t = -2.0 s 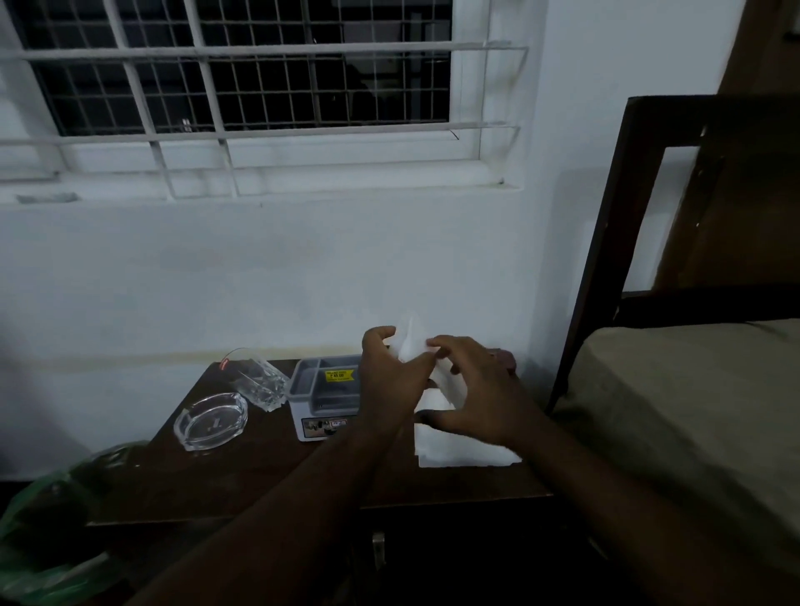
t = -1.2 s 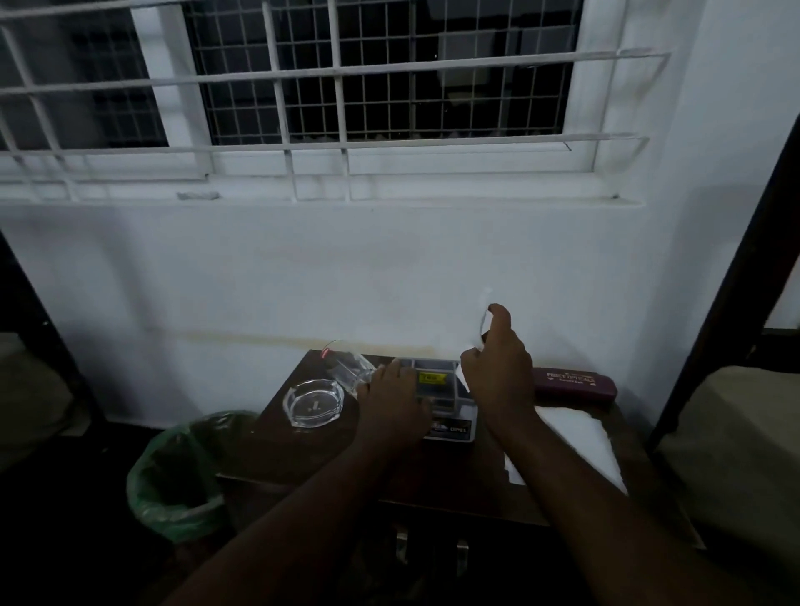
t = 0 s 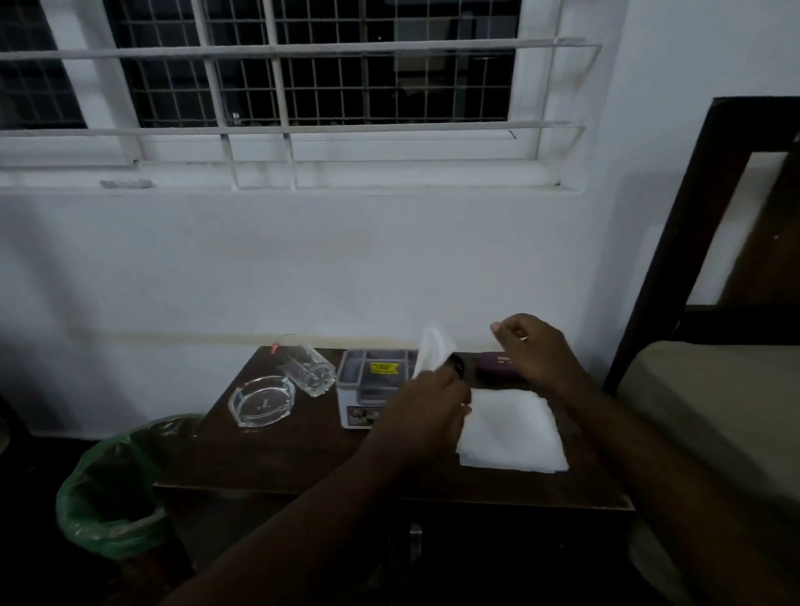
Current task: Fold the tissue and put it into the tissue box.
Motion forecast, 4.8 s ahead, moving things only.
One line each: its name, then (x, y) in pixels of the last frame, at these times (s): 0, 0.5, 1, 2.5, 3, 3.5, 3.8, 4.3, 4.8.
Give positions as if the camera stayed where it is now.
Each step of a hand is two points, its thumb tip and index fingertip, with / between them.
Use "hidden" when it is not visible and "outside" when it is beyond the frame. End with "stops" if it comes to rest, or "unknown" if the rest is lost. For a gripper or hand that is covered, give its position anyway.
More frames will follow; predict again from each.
white paper tissue: (432, 350) (432, 350) (417, 370) (432, 356) stops
left hand: (465, 406)/(463, 399) (486, 438)/(481, 426) (480, 433)/(474, 419) (478, 437)/(482, 413) (478, 438)/(482, 415) (479, 438)/(482, 418) (482, 440)/(473, 420) (478, 449)/(483, 408) (485, 448)/(473, 450)
right hand: (493, 325)/(496, 335) (481, 359)/(495, 346) (420, 348)/(420, 307) (526, 392)/(519, 393) (523, 393)/(519, 392) (532, 428)/(522, 416) (535, 437)/(523, 427) (535, 452)/(526, 446) (514, 440)/(514, 442)

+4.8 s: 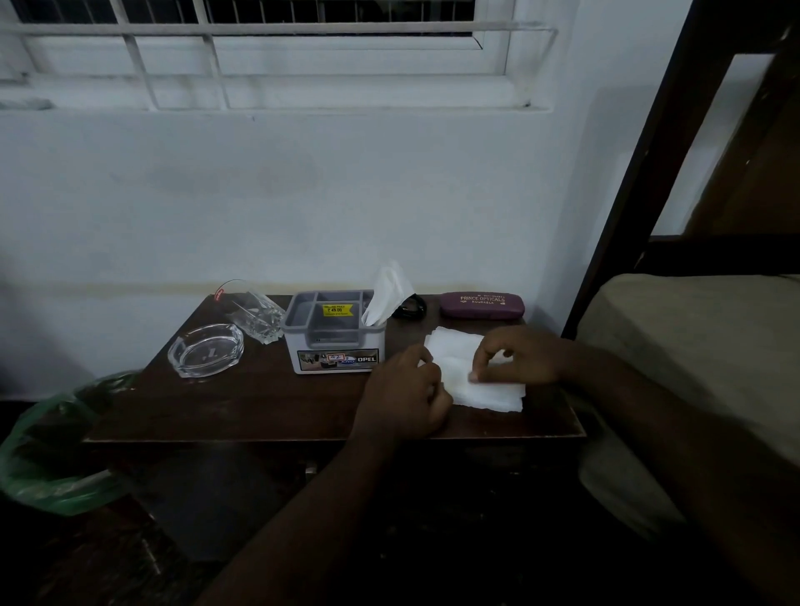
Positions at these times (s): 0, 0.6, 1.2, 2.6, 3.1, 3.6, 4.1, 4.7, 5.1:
white paper tissue: (465, 367) (467, 368) (453, 336) (328, 258) (330, 261) (328, 271) (334, 276) stops
left hand: (442, 385)/(431, 388) (452, 384)/(435, 357) (425, 336)/(411, 332) (308, 288)/(318, 290) (302, 285)/(310, 283) (303, 284)/(314, 286) (308, 290)/(319, 289) (311, 287)/(321, 288) (315, 282)/(313, 283)
right hand: (471, 376)/(471, 378) (471, 374)/(471, 366) (471, 337)/(462, 309) (336, 242)/(322, 218) (340, 244)/(317, 222) (335, 252)/(319, 237) (338, 276)/(320, 251) (345, 274)/(326, 251) (333, 258)/(334, 211)

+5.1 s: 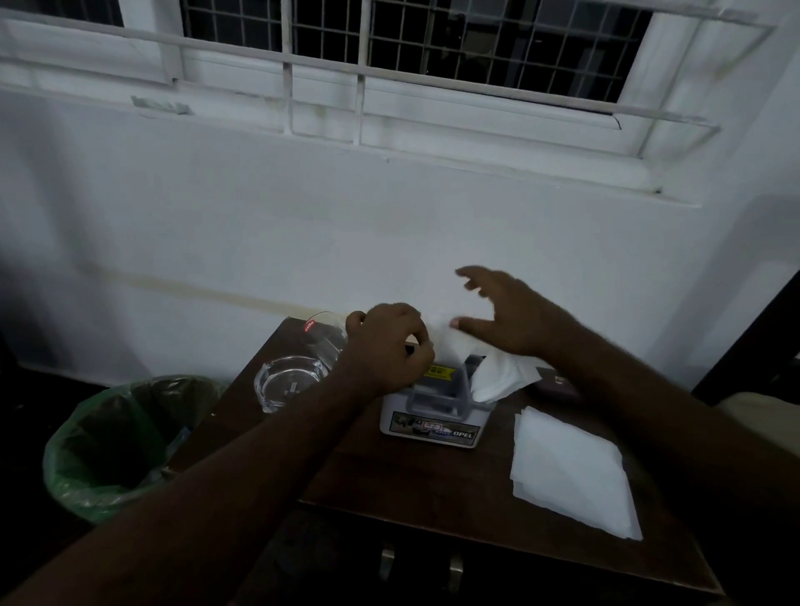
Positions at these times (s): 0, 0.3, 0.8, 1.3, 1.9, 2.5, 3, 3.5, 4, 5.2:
white paper tissue: (572, 472) (572, 472) (572, 470) (583, 480) (584, 491) (590, 492) (604, 456) (444, 299) (409, 320) (415, 346)
left hand: (429, 343)/(424, 343) (519, 371)/(518, 351) (553, 466)/(557, 451) (551, 476)/(535, 398) (544, 472)/(552, 459) (559, 462)/(562, 411) (576, 469)/(565, 458) (412, 374)/(422, 341) (408, 396)/(408, 358) (422, 453)/(414, 369)
right hand: (454, 322)/(459, 270) (607, 364)/(607, 346) (579, 450)/(589, 445) (612, 461)/(604, 450) (603, 464)/(589, 458) (609, 486)/(604, 476) (629, 443)/(623, 415) (465, 275)/(447, 272) (424, 291)/(413, 294) (442, 448)/(471, 387)

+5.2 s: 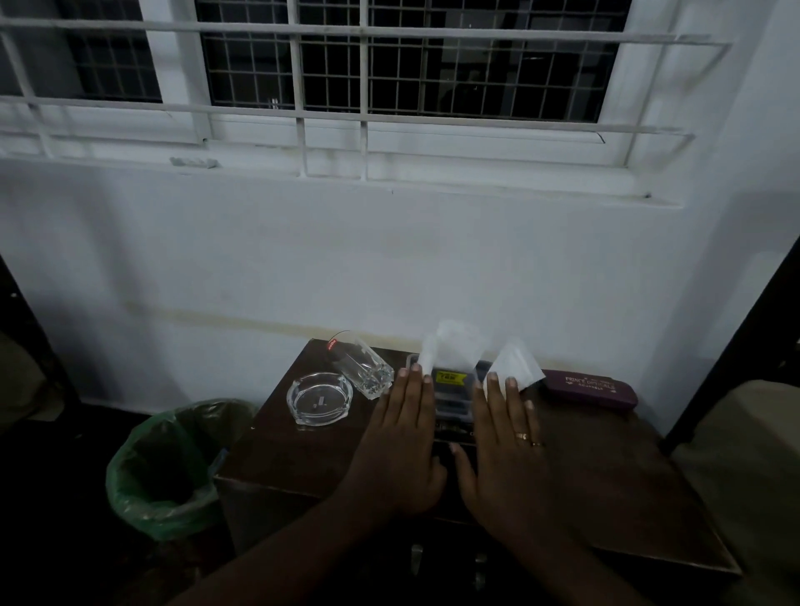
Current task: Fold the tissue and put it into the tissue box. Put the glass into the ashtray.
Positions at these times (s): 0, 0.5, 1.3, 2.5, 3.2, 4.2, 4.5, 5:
white paper tissue: (515, 366) (509, 352) (502, 331) (496, 329) stops
white paper tissue: (459, 345) (458, 328) (459, 310) stops
white paper tissue: (428, 354) (431, 337) (432, 317) (425, 319) stops
grey plastic tissue box: (452, 402) (451, 381) (452, 357) stops
clear drinking glass: (362, 365) (362, 365) (362, 365) (362, 365) (362, 359) (359, 329) stops
clear glass ashtray: (320, 399) (320, 399) (320, 399) (321, 398) (328, 395) (354, 359) stops
left hand: (440, 450)/(429, 375) (441, 426)/(431, 357) (451, 386)/(430, 328) (329, 398)/(331, 354) (322, 428)/(312, 370) (362, 378)/(336, 328) (359, 377)/(330, 329) (358, 370)/(346, 340)
right hand: (459, 445)/(482, 389) (455, 435)/(480, 379) (452, 400)/(476, 353) (375, 355)/(391, 327) (333, 352)/(366, 339) (343, 337)/(366, 310) (346, 336)/(367, 311) (349, 333)/(374, 305)

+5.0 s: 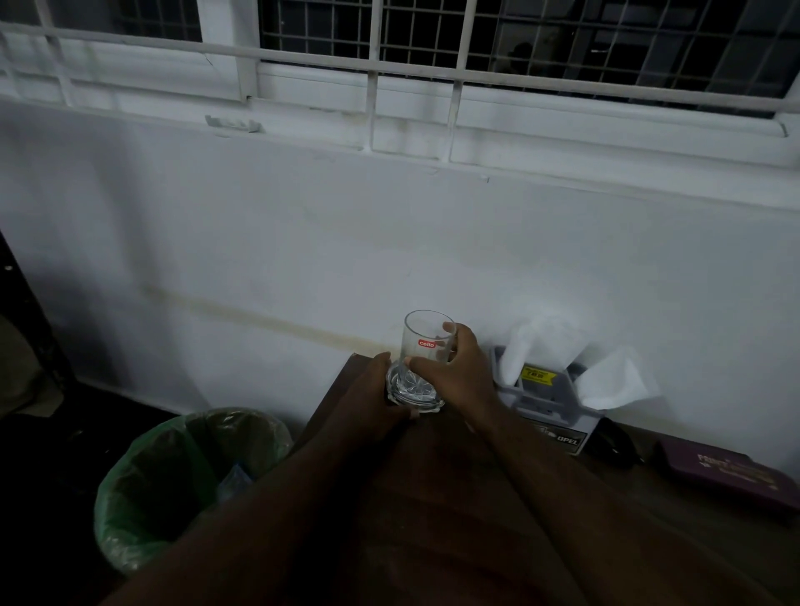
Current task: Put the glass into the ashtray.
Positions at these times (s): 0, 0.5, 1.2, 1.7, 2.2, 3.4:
maroon glasses case: (728, 474) (728, 474) (728, 474) (726, 475) (699, 463) (686, 461)
left hand: (418, 412)/(403, 368) (450, 388)/(420, 342) (523, 468)/(513, 392) (531, 466)/(479, 394) (527, 470)/(481, 395) (532, 471)/(502, 395)
right hand: (409, 361)/(441, 325) (505, 448)/(546, 412) (553, 464)/(592, 425) (701, 485)/(721, 449) (737, 503)/(749, 460) (708, 503)/(729, 469)

